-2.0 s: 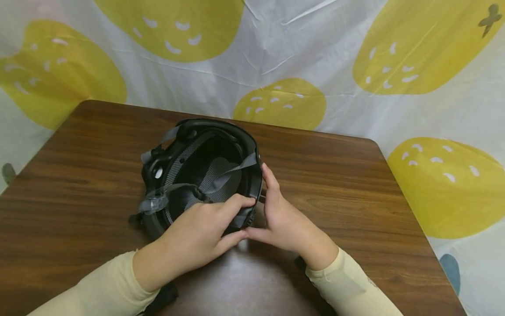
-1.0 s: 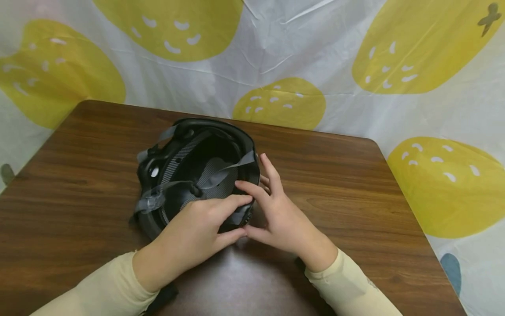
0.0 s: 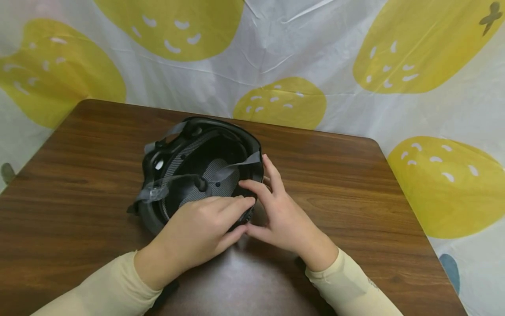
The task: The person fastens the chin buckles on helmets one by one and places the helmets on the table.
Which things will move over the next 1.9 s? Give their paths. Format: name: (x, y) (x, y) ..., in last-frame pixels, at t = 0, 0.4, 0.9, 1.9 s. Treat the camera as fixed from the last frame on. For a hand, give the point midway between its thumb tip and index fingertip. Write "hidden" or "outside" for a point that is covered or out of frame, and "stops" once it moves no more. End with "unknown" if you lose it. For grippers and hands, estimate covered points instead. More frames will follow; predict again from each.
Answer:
left hand: (252, 211) (253, 212) (234, 193) (181, 145)

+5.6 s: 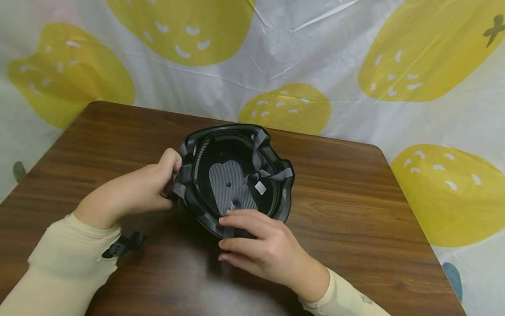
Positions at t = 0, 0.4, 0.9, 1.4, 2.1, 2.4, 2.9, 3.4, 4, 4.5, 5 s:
left hand: (182, 184) (164, 176) (162, 166) (174, 161) (200, 171) (209, 180) (221, 195) (225, 203) (230, 210) (225, 205) (228, 205)
right hand: (224, 245) (225, 242) (227, 240) (226, 240) (230, 229) (234, 221) (237, 215) (238, 214) (237, 213) (240, 210) (242, 210)

